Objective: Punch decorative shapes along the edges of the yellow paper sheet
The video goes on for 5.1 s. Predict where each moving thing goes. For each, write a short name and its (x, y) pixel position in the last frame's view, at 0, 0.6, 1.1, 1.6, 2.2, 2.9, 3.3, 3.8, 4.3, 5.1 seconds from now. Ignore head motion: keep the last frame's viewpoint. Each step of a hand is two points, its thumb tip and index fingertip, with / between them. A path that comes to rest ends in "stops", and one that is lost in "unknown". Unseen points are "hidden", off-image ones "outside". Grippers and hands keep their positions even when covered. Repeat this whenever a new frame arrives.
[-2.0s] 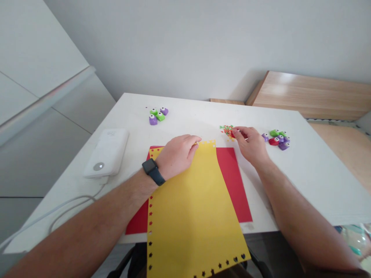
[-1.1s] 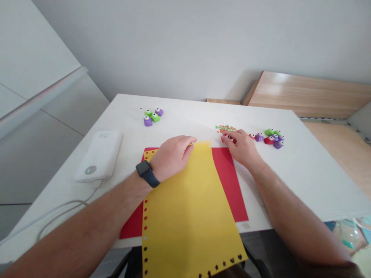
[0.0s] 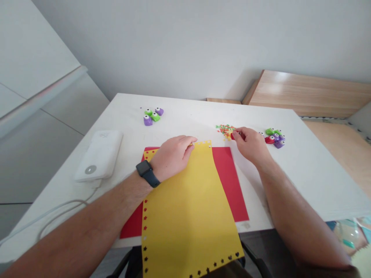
red craft punch: (235, 135) (234, 137) (233, 137) (235, 134) (237, 137) (236, 136) (234, 137) (226, 139) (219, 146) (215, 149)
right hand: (234, 133)/(232, 135) (234, 128)/(232, 139) (234, 126)/(234, 138) (236, 128)/(233, 135) (235, 135)/(235, 136) (236, 125)/(236, 137) (235, 125)/(236, 137) (227, 131)/(225, 138) (218, 146)/(217, 142) (212, 155)/(213, 147)

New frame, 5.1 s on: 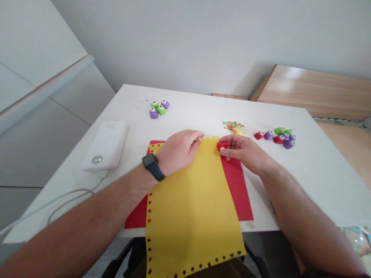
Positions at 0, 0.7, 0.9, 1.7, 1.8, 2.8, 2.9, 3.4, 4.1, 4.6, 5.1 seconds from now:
yellow paper sheet: (191, 204) (191, 204) (192, 204) (191, 204) (192, 204) (194, 203) stops
left hand: (198, 141)/(205, 138) (199, 141)/(206, 139) (199, 141)/(206, 139) (200, 141)/(207, 139) (201, 141)/(207, 139) (201, 140)/(206, 138) (201, 140)/(206, 139) (201, 141)/(207, 139) (202, 141)/(207, 139) (210, 149)/(208, 137) (223, 157)/(219, 141)

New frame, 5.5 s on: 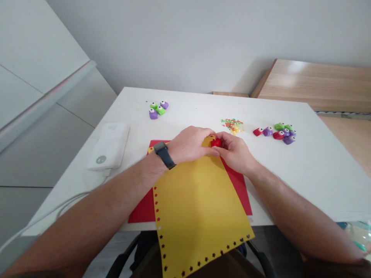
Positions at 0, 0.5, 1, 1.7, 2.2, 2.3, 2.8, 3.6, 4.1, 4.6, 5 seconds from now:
red craft punch: (216, 143) (216, 143) (218, 142) (218, 142) (218, 142) (219, 142) (219, 142) (221, 141) (224, 138) (220, 140) (219, 141)
left hand: (220, 153)/(217, 138) (219, 153)/(216, 138) (204, 138)/(203, 138) (201, 139)/(202, 142) (200, 140)/(202, 142) (200, 140)/(201, 142) (200, 140)/(201, 143) (199, 139)/(200, 142) (196, 141)/(197, 138) (211, 142)/(210, 138) (216, 146)/(214, 145)
right hand: (213, 148)/(211, 142) (212, 148)/(211, 142) (214, 147)/(214, 141) (217, 144)/(214, 137) (218, 143)/(214, 137) (218, 143)/(215, 137) (219, 143)/(215, 137) (220, 139)/(219, 136) (226, 129)/(221, 136) (222, 131)/(218, 141) (220, 133)/(216, 144)

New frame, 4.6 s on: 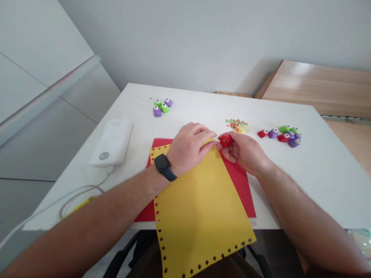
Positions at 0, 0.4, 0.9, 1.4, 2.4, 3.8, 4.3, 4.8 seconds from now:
red craft punch: (225, 141) (224, 141) (223, 143) (226, 141) (231, 148) (231, 146) (232, 146) (242, 139)
left hand: (216, 142)/(215, 138) (221, 146)/(218, 145) (219, 144)/(216, 147) (217, 143)/(216, 146) (218, 148)/(216, 150) (201, 146)/(197, 138) stops
right hand: (228, 131)/(223, 141) (226, 134)/(221, 144) (224, 134)/(221, 147) (228, 133)/(224, 143) (220, 142)/(224, 151) (222, 147)/(220, 148) (225, 145)/(223, 147) (233, 139)/(229, 137)

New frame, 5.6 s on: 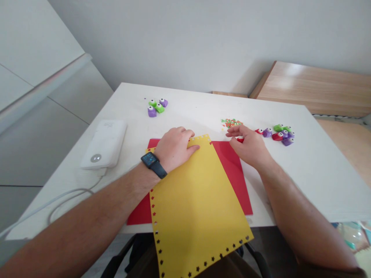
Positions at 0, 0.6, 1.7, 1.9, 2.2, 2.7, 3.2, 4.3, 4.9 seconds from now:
red craft punch: (240, 140) (239, 134) (239, 133) (236, 135) (238, 134) (228, 139) (223, 141) (215, 144) (215, 144)
left hand: (198, 146)/(193, 139) (198, 146)/(193, 139) (198, 146)/(194, 138) (198, 146)/(195, 137) (198, 146)/(195, 137) (194, 136)/(195, 139) stops
right hand: (233, 141)/(229, 132) (230, 135)/(226, 127) (237, 126)/(233, 126) (232, 124)/(230, 130) (237, 127)/(234, 130) (220, 139)/(221, 139) (215, 142)/(214, 141) stops

